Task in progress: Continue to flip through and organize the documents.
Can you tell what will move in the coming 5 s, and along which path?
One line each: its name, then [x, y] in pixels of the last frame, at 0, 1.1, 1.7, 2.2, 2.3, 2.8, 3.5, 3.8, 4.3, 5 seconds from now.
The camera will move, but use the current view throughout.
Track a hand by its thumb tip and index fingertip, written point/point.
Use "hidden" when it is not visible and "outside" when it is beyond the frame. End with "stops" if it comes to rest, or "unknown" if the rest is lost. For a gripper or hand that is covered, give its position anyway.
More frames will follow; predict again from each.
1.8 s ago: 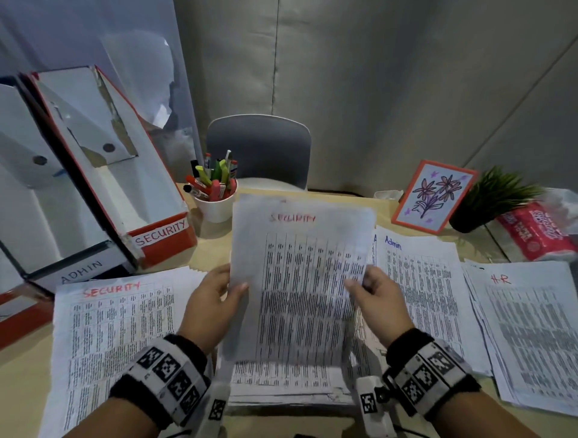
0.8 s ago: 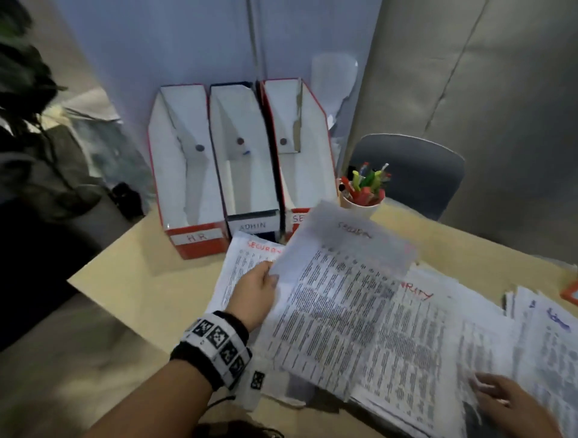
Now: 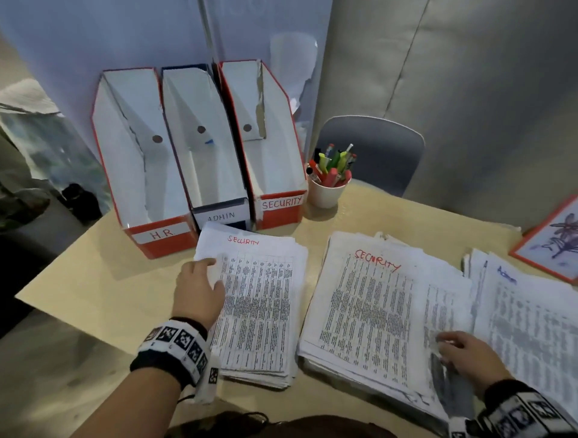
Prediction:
printed sheet with small red SECURITY heading: [251, 303] [239, 301] [239, 301] [239, 301] [239, 301] [239, 301] [239, 301] hidden hidden hidden
printed sheets with large red SECURITY heading: [366, 316] [383, 313] [452, 333] [403, 319] [387, 317] [368, 312] [312, 270] [248, 296] [251, 307] [234, 300]
hole-punched sheet with faint red SECURITY heading: hidden hidden hidden hidden hidden hidden [388, 324] [388, 324] [388, 324] [376, 324]
left hand: [218, 281]/[213, 261] [333, 299]/[317, 295] [314, 285]/[315, 288] [318, 274]/[315, 283] [323, 277]/[320, 287] [327, 290]/[324, 287] [266, 264]/[269, 262] [204, 291]/[206, 293] [227, 279]/[217, 257] [331, 304]/[321, 280]
right hand: [438, 346]/[434, 342] [414, 328]/[427, 325] [517, 363]/[504, 356] [452, 341]/[445, 335] [439, 332]/[435, 323] [420, 324]/[418, 321] [443, 335]/[456, 329] [441, 334]/[458, 347] [456, 326]/[463, 333] [419, 327]/[429, 334]

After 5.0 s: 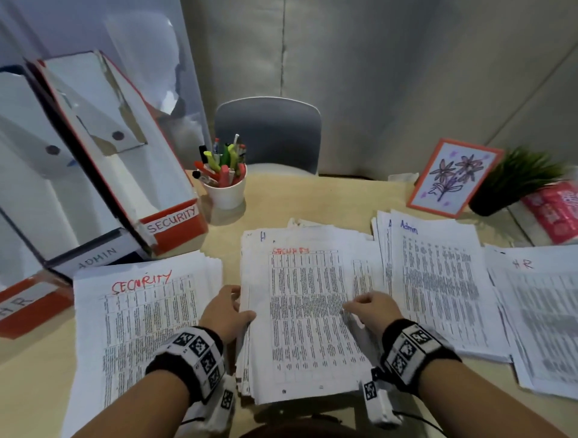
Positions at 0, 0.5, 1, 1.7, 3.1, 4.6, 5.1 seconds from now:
hole-punched sheet with faint red SECURITY heading: [307, 312] [323, 307] [401, 286] [395, 290] [304, 330] [144, 344] [144, 344]
printed sheets with red ADMIN heading: hidden hidden [324, 310] [287, 304] [312, 237] [322, 319] [319, 315]
left hand: [254, 311]/[240, 289] [263, 303]/[241, 292] [304, 316]/[249, 269] [245, 311]/[232, 294] [255, 328]/[256, 316] [95, 345]/[76, 331] [249, 315]/[242, 303]
right hand: [342, 303]/[353, 306] [366, 300]/[361, 297] [426, 302]/[429, 300] [419, 306]/[421, 301] [359, 303]/[343, 303] [359, 305]/[364, 298] [365, 309]/[363, 311]

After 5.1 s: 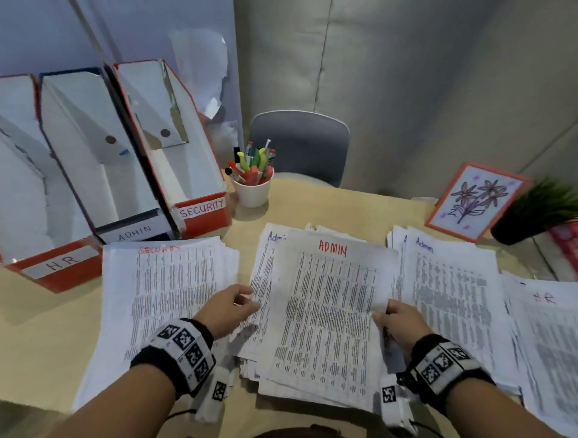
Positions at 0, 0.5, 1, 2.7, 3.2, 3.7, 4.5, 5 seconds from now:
printed sheets with red ADMIN heading: [325, 316] [343, 315] [341, 342] [445, 309] [443, 306] [453, 302] stops
printed sheets with blue Admin heading: [265, 275] [265, 275] [265, 275] [265, 275] [299, 287] [294, 294] [316, 331] [315, 340]
left hand: [259, 301]/[254, 291] [277, 302]/[268, 313] [266, 299]/[265, 309] unknown
right hand: [371, 316]/[369, 317] [393, 312]/[385, 298] [388, 313]/[388, 307] [502, 311]/[495, 318] [492, 310]/[494, 309] [445, 292]/[450, 280] [365, 318]/[361, 314] [350, 328]/[355, 321]

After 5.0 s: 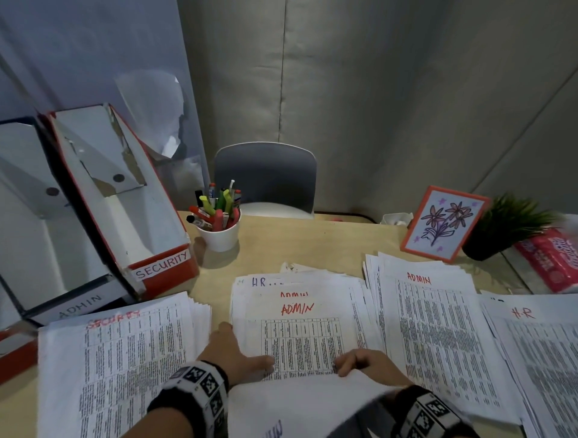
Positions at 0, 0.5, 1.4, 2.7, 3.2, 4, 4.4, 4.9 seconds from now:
printed sheets with blue Admin heading: [303, 408] [311, 398] [315, 399] [333, 353] [436, 332] stops
printed sheets with red ADMIN heading: hidden hidden [315, 353] [315, 353] [315, 353] [315, 353] [302, 383] [333, 364]
left hand: [277, 361]/[233, 331] [232, 354]/[229, 334] [237, 364]/[249, 362] [278, 346]/[278, 353] unknown
right hand: [340, 385]/[344, 377] [354, 375]/[352, 373] [365, 362]/[357, 362] [389, 354]/[398, 356] [508, 330]/[502, 332] [387, 336]/[386, 332] [350, 353]/[367, 365] [381, 348]/[381, 337]

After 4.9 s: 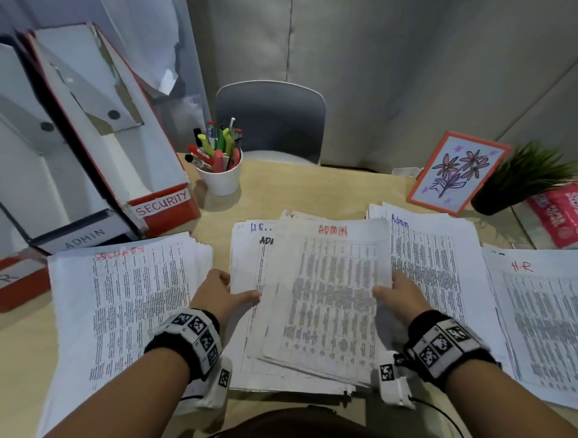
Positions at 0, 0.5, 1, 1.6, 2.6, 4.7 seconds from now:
printed sheets with red ADMIN heading: [327, 300] [318, 310] [320, 339] [310, 318] [307, 342] [428, 276]
left hand: [260, 291]/[228, 279] [262, 292]/[228, 270] [254, 292]/[229, 274] [234, 285]/[233, 278] [256, 314]/[262, 312] [241, 302]/[227, 288]
right hand: [375, 290]/[376, 281] [364, 298]/[357, 289] [369, 311]/[373, 309] [365, 309]/[356, 295] [351, 302]/[341, 290] [477, 276]/[480, 278]

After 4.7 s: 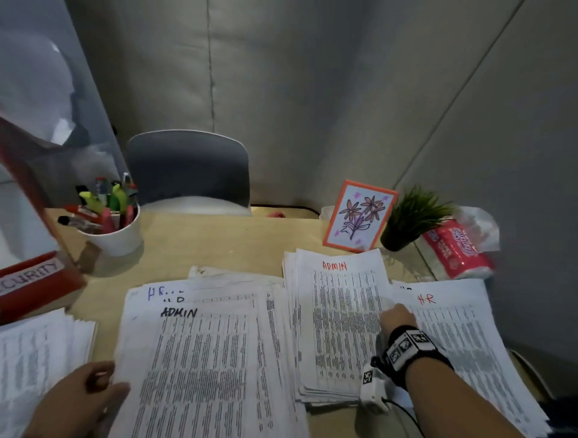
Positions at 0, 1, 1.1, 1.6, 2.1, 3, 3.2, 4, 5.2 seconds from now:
printed sheets with black ADMIN heading: [191, 379] [191, 379] [155, 413] [171, 404] outside [165, 414] [154, 432] [155, 413] [181, 313]
left hand: [130, 391]/[114, 374] [123, 403]/[109, 381] [121, 404]/[107, 385] [114, 363]/[110, 380] [121, 391]/[110, 378] [132, 409]/[115, 411] [114, 416]/[112, 412] [117, 404]/[115, 396] [133, 335]/[137, 313]
right hand: [388, 315]/[392, 316] [252, 372]/[257, 361] [242, 376]/[253, 359] [249, 376]/[252, 363] [270, 394]/[260, 398] [238, 383]/[247, 366] [235, 398]/[232, 380] [238, 400]/[234, 392] [255, 330]/[249, 332]

